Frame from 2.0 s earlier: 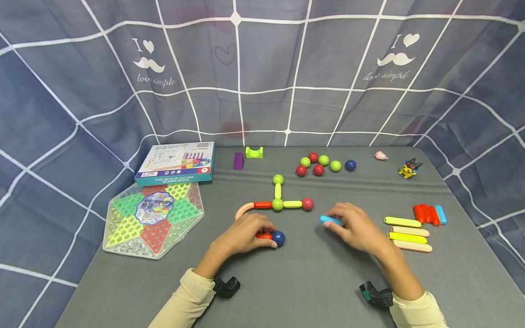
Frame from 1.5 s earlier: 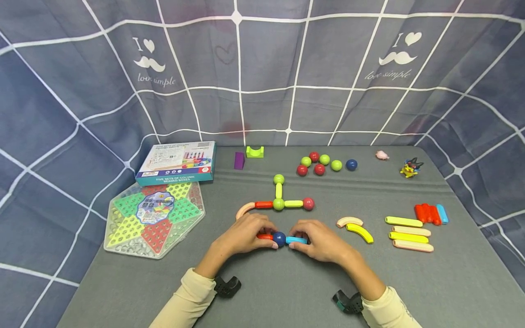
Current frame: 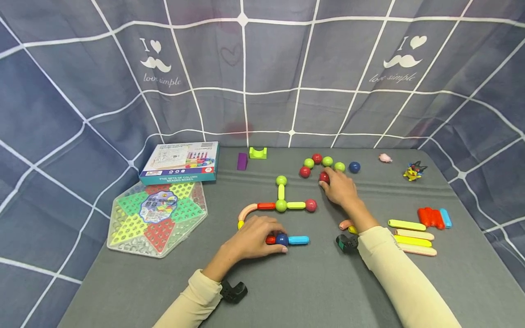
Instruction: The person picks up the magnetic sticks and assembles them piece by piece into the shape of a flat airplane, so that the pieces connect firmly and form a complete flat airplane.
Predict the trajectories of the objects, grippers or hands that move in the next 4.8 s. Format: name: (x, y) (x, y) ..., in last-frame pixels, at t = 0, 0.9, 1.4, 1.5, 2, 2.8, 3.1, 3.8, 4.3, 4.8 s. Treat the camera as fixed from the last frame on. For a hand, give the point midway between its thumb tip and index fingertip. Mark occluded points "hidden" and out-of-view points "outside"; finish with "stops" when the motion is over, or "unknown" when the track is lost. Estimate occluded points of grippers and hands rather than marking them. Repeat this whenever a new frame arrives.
red magnetic ball: (324, 177) (315, 238) stops
short red magnetic stick: (424, 217) (424, 217) (424, 217) (424, 217) (424, 217) (424, 214) (424, 213) (354, 218) (286, 263) (281, 259)
right hand: (320, 177) (310, 245) (325, 197) (322, 189) (303, 176) (385, 202) (425, 216) (355, 221) (283, 261) (281, 265)

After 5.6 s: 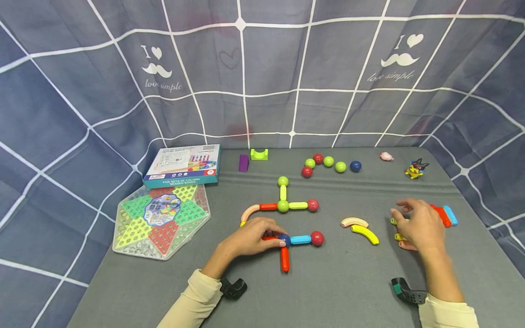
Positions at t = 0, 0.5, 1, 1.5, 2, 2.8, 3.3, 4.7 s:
short red magnetic stick: (435, 209) (435, 211) (433, 213) (421, 208) (359, 224) (357, 212) (357, 205) (357, 205)
red magnetic ball: (307, 172) (307, 172) (307, 172) (307, 172) (307, 172) (307, 172) (305, 172) (288, 279)
right hand: (396, 209) (433, 216) (439, 218) (426, 213) (363, 227) (328, 189) (304, 176) (284, 285)

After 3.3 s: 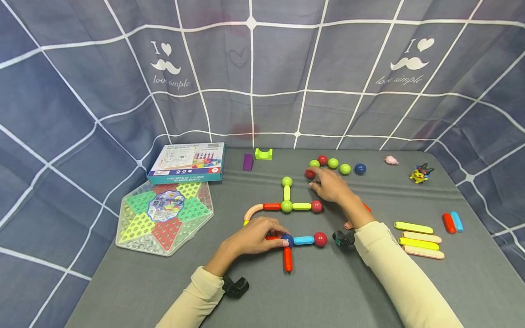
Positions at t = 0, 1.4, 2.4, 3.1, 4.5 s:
red magnetic ball: (310, 173) (292, 280) stops
curved peach magnetic stick: (349, 225) (349, 225) (349, 225) (349, 225) (344, 236)
right hand: (308, 177) (288, 285) (343, 208) (356, 208) (340, 244)

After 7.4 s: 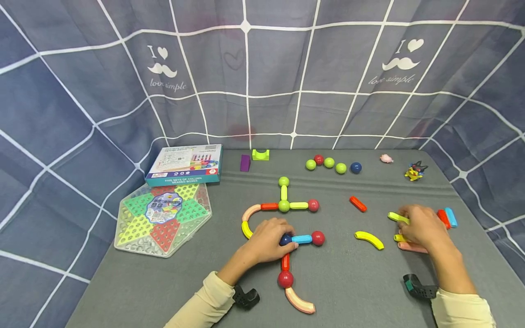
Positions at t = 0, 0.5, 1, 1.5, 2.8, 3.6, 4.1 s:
long lime green magnetic stick: (404, 219) (337, 260) (321, 264) stops
dark blue magnetic ball: (356, 168) (356, 168) (356, 168) (356, 168) (347, 215) (329, 295) (330, 294)
left hand: (294, 245) (295, 245) (295, 244) (295, 244) (308, 239) (324, 239) (314, 265)
right hand: (400, 220) (331, 250) (320, 256) (325, 251) (342, 218) (324, 305) (325, 303)

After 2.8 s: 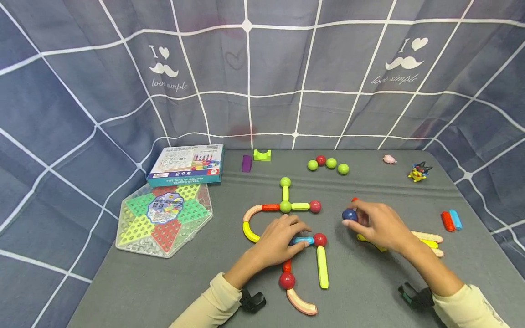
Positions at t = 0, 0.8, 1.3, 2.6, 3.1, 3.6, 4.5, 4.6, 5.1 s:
dark blue magnetic ball: (349, 216) (330, 297) (331, 296) (326, 299) (325, 301) stops
left hand: (310, 241) (326, 240) (316, 267) (299, 307) (298, 306) (299, 307) (289, 207) stops
right hand: (344, 219) (325, 307) (326, 305) (325, 307) (324, 308) (322, 307) (314, 213) (313, 213) (346, 203)

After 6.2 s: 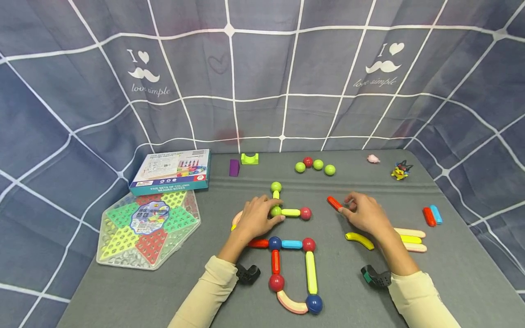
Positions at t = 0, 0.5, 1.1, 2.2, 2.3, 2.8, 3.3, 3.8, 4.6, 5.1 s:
curved yellow magnetic stick: (361, 239) (344, 220) (285, 178) stops
green magnetic ball: (330, 169) (330, 169) (330, 169) (330, 169) (330, 169) (330, 169) (330, 169) (314, 179) (301, 181) (300, 180)
left hand: (282, 212) (283, 210) (283, 210) (283, 211) (283, 211) (283, 212) (283, 214) (284, 211) (281, 185) (279, 184)
right hand: (343, 209) (343, 225) (287, 177) (297, 180) (310, 186) (386, 214) (332, 172) (311, 179) (300, 182) (303, 179)

